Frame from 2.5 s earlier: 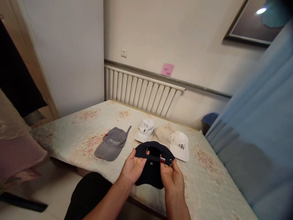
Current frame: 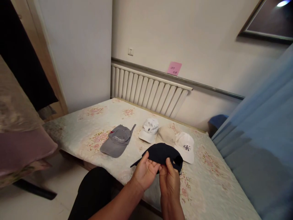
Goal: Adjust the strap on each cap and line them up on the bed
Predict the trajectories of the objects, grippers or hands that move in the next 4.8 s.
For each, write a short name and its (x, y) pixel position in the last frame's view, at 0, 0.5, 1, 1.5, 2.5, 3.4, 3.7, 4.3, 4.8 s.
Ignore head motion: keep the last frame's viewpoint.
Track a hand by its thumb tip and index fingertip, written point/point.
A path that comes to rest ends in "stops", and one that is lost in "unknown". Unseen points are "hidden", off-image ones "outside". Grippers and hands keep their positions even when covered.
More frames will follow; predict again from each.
navy baseball cap: (161, 156) (159, 155) (158, 157) (157, 156) (157, 170) (157, 176) (164, 180) (183, 165) (181, 166)
left hand: (149, 152)/(155, 148) (146, 151)/(149, 147) (145, 151)/(152, 148) (132, 146)/(149, 144) (146, 158)/(155, 160) (147, 158)/(156, 162) (154, 163)/(161, 167) (176, 151)/(177, 148) (175, 153)/(175, 152)
right hand: (167, 157)/(164, 154) (173, 160)/(172, 153) (168, 160)/(166, 155) (177, 162)/(174, 156) (171, 169)/(166, 166) (174, 177)/(169, 171) unknown

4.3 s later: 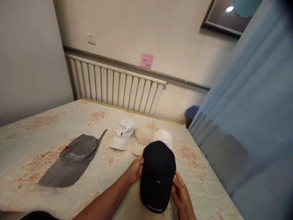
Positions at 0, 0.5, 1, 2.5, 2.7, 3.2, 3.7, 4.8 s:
navy baseball cap: (158, 175) (157, 171) (158, 176) (160, 186) (160, 187) (160, 187) (160, 187) (158, 188)
left hand: (149, 160)/(151, 154) (150, 160)/(151, 158) (150, 165)/(151, 162) (148, 175)/(148, 168) (147, 175)/(147, 169) (148, 177)/(148, 169) (148, 177)/(147, 169) (146, 179)/(144, 171)
right hand: (171, 177)/(171, 165) (169, 176)/(169, 168) (171, 180)/(171, 172) (172, 184)/(172, 175) (172, 184)/(173, 175) (173, 184)/(173, 176) (173, 184)/(174, 177) (173, 187)/(175, 179)

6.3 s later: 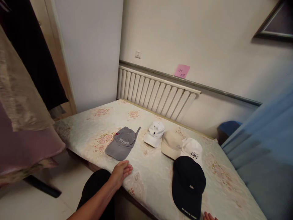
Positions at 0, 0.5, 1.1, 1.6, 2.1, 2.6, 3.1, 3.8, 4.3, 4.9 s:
grey baseball cap: (122, 144) (122, 143) (141, 165) (150, 190) (148, 195) (147, 199) (148, 194) (150, 156) (147, 174) (144, 179)
left hand: (129, 164)/(128, 162) (117, 153)/(116, 151) (132, 172)/(135, 165) (123, 182)/(137, 186) (135, 174)/(141, 170) (135, 175)/(140, 173) (132, 178)/(138, 170) (138, 153)/(140, 148) (138, 173)/(143, 169) (141, 173)/(139, 176)

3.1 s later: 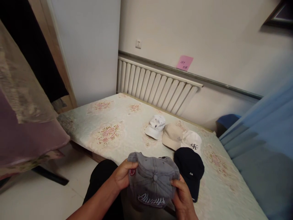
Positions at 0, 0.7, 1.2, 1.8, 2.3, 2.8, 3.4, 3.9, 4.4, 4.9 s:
grey baseball cap: (152, 180) (153, 147) (150, 163) (148, 167) (150, 168) (149, 168) stops
left hand: (138, 166)/(143, 160) (143, 144)/(144, 140) (142, 162)/(147, 159) (146, 162)/(143, 165) (149, 167)/(149, 166) (151, 169)/(153, 167) (154, 170)/(153, 168) (148, 169)/(151, 166) stops
right hand: (172, 183)/(170, 164) (168, 150)/(168, 143) (164, 172)/(162, 167) (161, 171)/(163, 174) (163, 168)/(162, 166) (155, 165)/(154, 166) (154, 165)/(154, 169) (156, 160)/(153, 166) (157, 164)/(157, 165) (156, 168)/(155, 170)

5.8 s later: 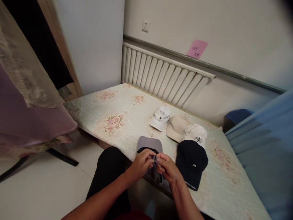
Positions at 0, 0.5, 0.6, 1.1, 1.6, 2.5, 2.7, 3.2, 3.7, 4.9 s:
left hand: (152, 160)/(156, 158) (153, 160)/(156, 158) (153, 161)/(156, 158) (153, 162)/(154, 161) (150, 164)/(155, 157) (156, 159)/(151, 158) (154, 157)/(151, 158) (150, 158)/(147, 157) (149, 163)/(150, 163) (150, 166)/(149, 163)
right hand: (157, 158)/(157, 161) (156, 159)/(155, 159) (156, 160)/(156, 158) (154, 159)/(156, 157) (154, 163)/(153, 158) (158, 165)/(155, 157) (158, 162)/(156, 157) (162, 161)/(161, 158) (162, 159)/(163, 158) (159, 170)/(157, 165)

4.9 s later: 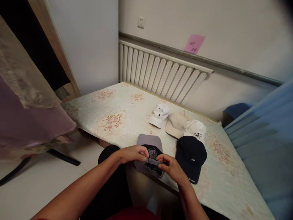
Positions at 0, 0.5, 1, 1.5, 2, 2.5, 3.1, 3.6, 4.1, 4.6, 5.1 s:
left hand: (148, 161)/(148, 160) (148, 168)/(151, 157) (148, 166)/(149, 163) (148, 160)/(147, 158) (148, 161)/(150, 162) (150, 159)/(149, 158) (149, 156)/(149, 155) (148, 161)/(151, 156) (150, 160)/(154, 156) (150, 164)/(151, 159) (153, 168)/(151, 164)
right hand: (158, 166)/(156, 161) (152, 163)/(153, 159) (152, 162)/(152, 159) (155, 164)/(154, 157) (160, 166)/(158, 161) (165, 158)/(163, 157) (161, 158)/(159, 159) (152, 160)/(149, 156) (151, 162)/(150, 155) (151, 165)/(152, 161) (153, 162)/(154, 161)

